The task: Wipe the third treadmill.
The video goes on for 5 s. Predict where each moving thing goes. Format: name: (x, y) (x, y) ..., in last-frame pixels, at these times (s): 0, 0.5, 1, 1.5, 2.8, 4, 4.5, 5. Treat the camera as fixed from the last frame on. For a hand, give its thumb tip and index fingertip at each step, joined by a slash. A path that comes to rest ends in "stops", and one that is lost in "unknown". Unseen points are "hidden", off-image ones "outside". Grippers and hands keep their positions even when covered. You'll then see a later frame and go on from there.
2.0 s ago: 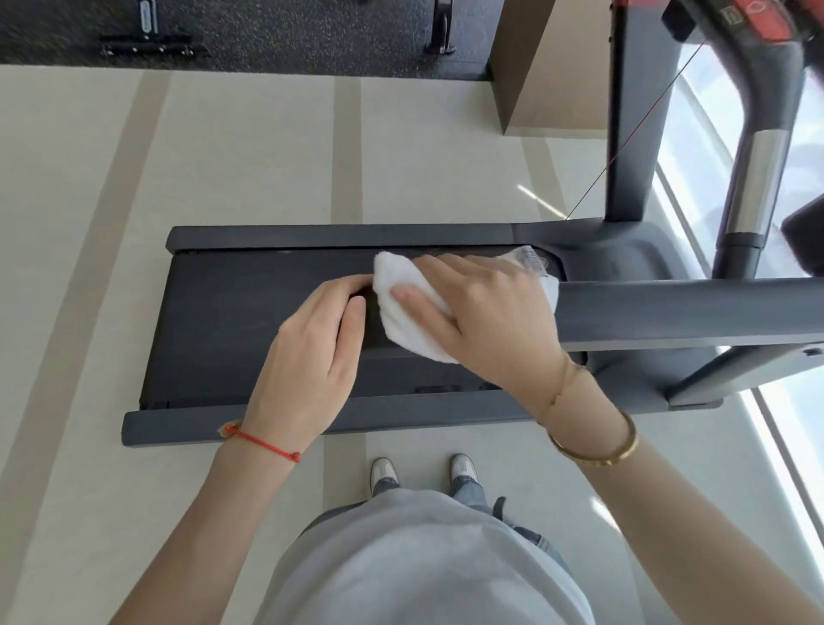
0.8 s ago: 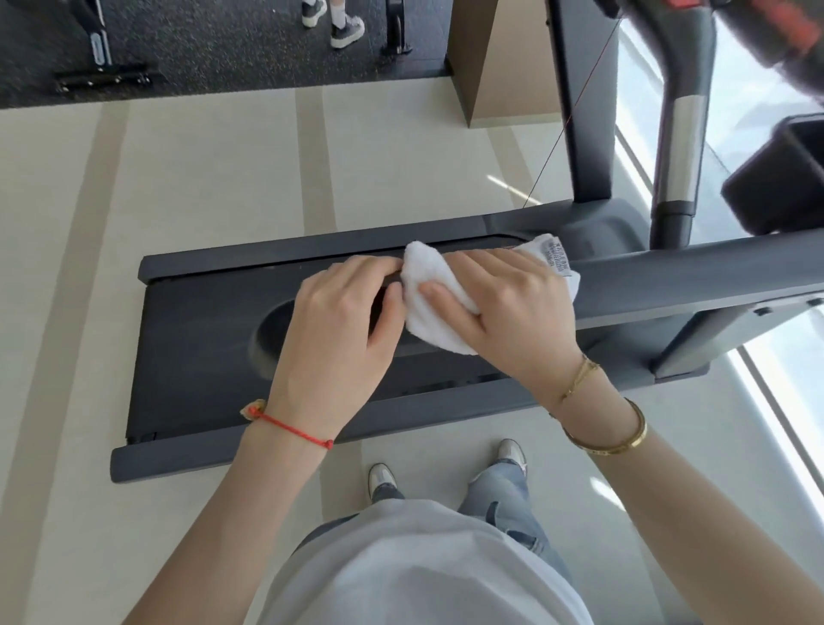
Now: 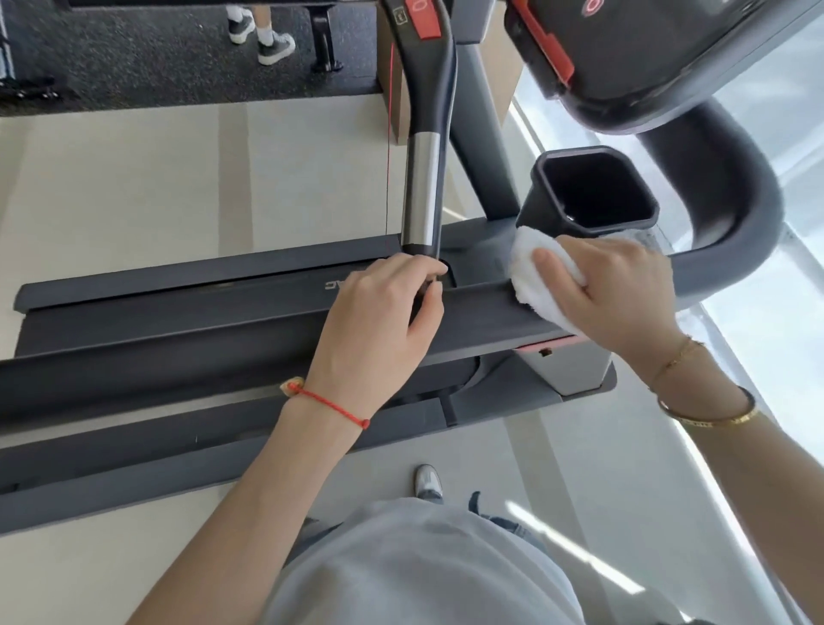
white cleaning cloth: (566, 277) (608, 278) (583, 280) (480, 296) (461, 308) (517, 295) (372, 314) (101, 352)
left hand: (430, 281)/(442, 270) (451, 275)/(464, 268) (442, 273)/(451, 266) (383, 290)/(392, 284) (343, 305)/(358, 302) (435, 295)/(436, 294) (258, 315)/(273, 315) outside/(1, 361)
right hand: (558, 237)/(590, 281) (600, 252)/(610, 283) (562, 256)/(588, 280) (434, 278)/(473, 290) (420, 306)/(441, 282) (477, 288)/(498, 283) (315, 303)/(366, 305) (21, 340)/(114, 342)

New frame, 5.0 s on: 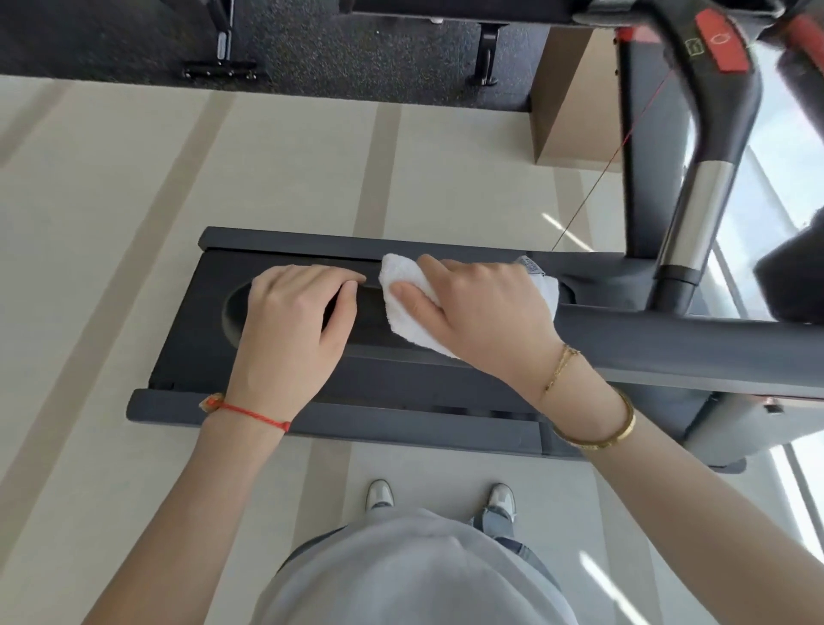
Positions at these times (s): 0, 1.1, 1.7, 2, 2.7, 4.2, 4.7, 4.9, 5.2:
white cleaning cloth: (448, 302) (474, 306) (687, 334) outside outside outside outside outside outside
left hand: (341, 283)/(356, 289) (326, 278)/(344, 275) (566, 303)/(569, 300) (747, 316)/(744, 311) outside outside/(815, 227) outside/(817, 228) stops
right hand: (404, 277)/(452, 296) (441, 279)/(490, 307) (652, 319)/(675, 315) (793, 338)/(811, 327) outside outside/(802, 205) outside outside outside

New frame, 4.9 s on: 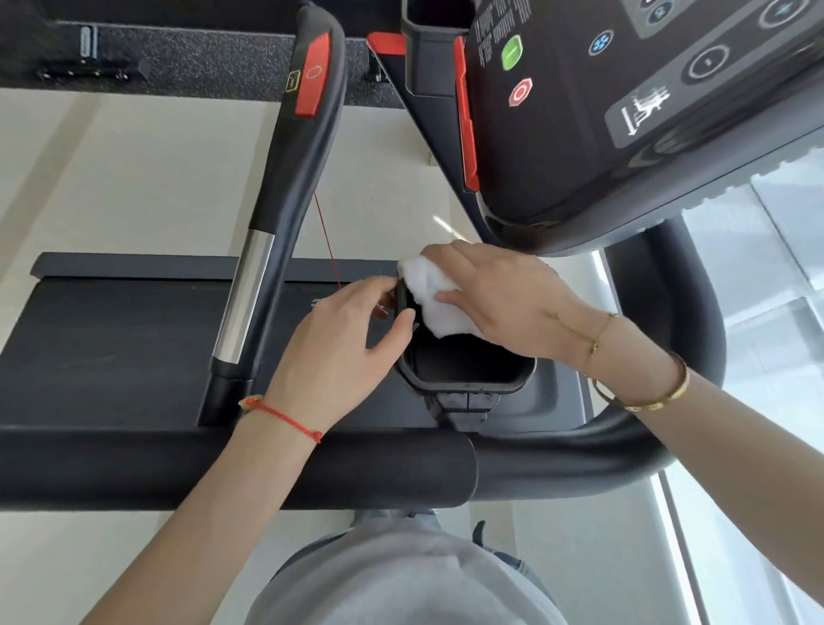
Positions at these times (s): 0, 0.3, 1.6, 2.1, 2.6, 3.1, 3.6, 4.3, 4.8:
white cleaning cloth: (444, 296) (487, 317) (471, 304) (483, 308) (501, 328) (434, 300) (442, 297) (447, 299) (483, 307)
right hand: (439, 285)/(427, 250) (489, 323)/(488, 259) (468, 302)/(454, 251) (481, 305)/(475, 247) (496, 338)/(512, 263) (424, 289)/(414, 255) (436, 292)/(423, 251) (442, 291)/(434, 252) (480, 300)/(487, 251)

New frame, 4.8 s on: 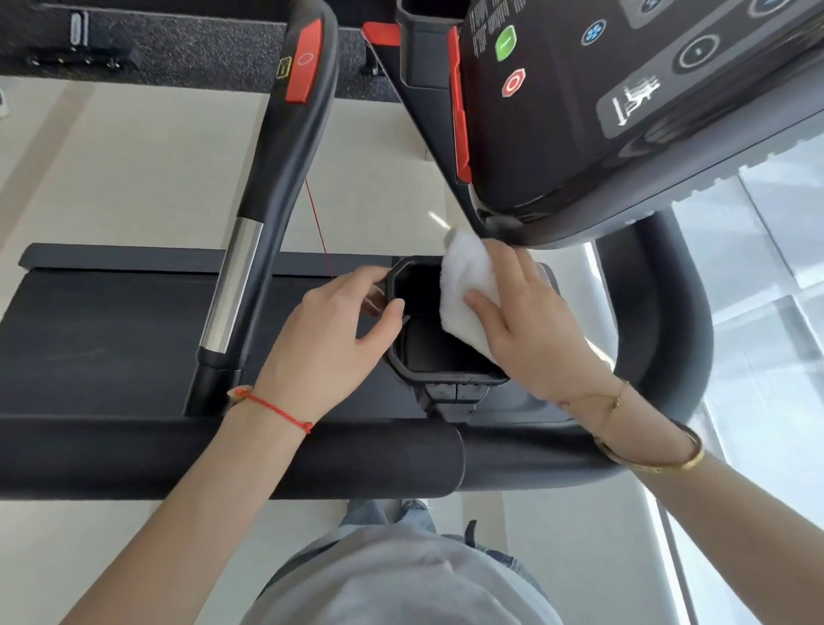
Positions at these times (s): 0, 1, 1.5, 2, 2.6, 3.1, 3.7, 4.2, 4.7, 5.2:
white cleaning cloth: (474, 296) (429, 288) (489, 312) (501, 333) (460, 296) (467, 294) (481, 299) (504, 345) (453, 373) (467, 371)
right hand: (471, 289)/(479, 240) (413, 276)/(418, 246) (479, 310)/(497, 253) (476, 346)/(492, 331) (453, 288)/(450, 233) (462, 288)/(449, 236) (478, 290)/(495, 244) (494, 325)/(500, 337) (400, 381)/(440, 372) (424, 378)/(471, 374)

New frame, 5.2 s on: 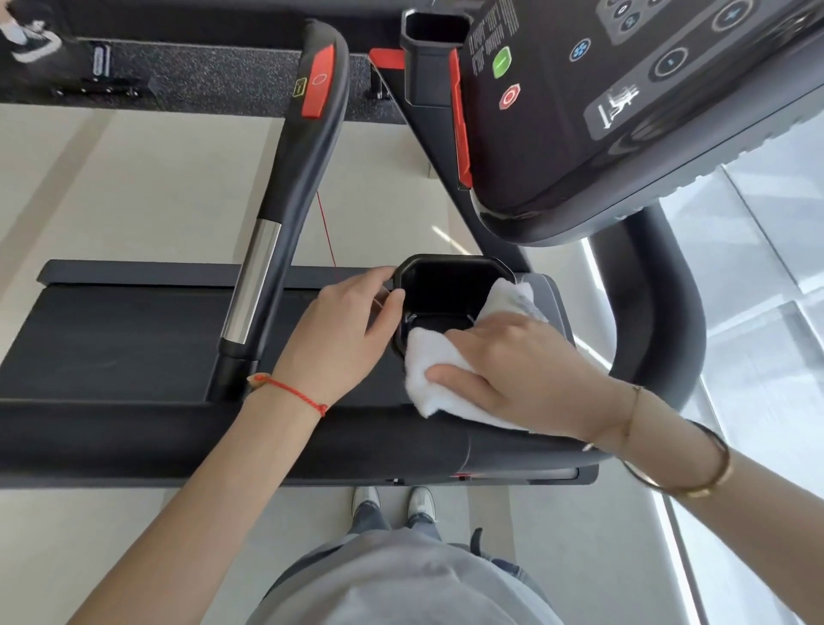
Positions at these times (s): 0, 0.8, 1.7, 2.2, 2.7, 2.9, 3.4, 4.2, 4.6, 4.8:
white cleaning cloth: (470, 358) (492, 327) (471, 298) (479, 295) (471, 296) (494, 315) (508, 329) (477, 355) (427, 335) (418, 336)
left hand: (398, 290)/(401, 272) (398, 291)/(405, 272) (398, 290)/(408, 272) (398, 290)/(408, 265) (398, 291)/(407, 265) (400, 289)/(408, 264) (398, 290)/(409, 269) (382, 281)/(400, 269) (381, 286)/(396, 267) (380, 301)/(395, 281)
right hand: (430, 363)/(474, 362) (477, 313)/(504, 288) (448, 284)/(450, 249) (466, 286)/(458, 243) (459, 280)/(453, 234) (485, 306)/(499, 268) (506, 335)/(500, 322) (441, 382)/(465, 376) (375, 305)/(412, 314) (373, 309)/(415, 320)

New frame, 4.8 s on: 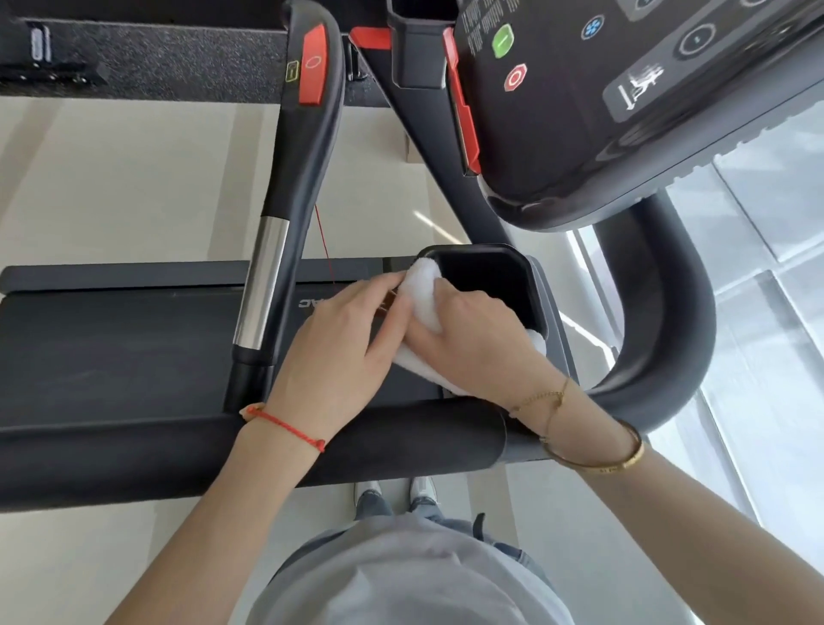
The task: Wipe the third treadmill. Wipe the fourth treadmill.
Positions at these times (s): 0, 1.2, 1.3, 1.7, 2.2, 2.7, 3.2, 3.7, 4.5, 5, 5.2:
white cleaning cloth: (440, 329) (452, 413) (432, 410) (220, 420) outside outside outside outside outside outside outside
left hand: (405, 296)/(414, 274) (292, 442)/(302, 404) (261, 439)/(273, 401) (59, 452)/(76, 418) outside outside outside outside outside outside outside
right hand: (393, 304)/(435, 313) (388, 477)/(374, 398) (362, 475)/(355, 395) (134, 475)/(174, 402) outside outside outside outside outside outside outside

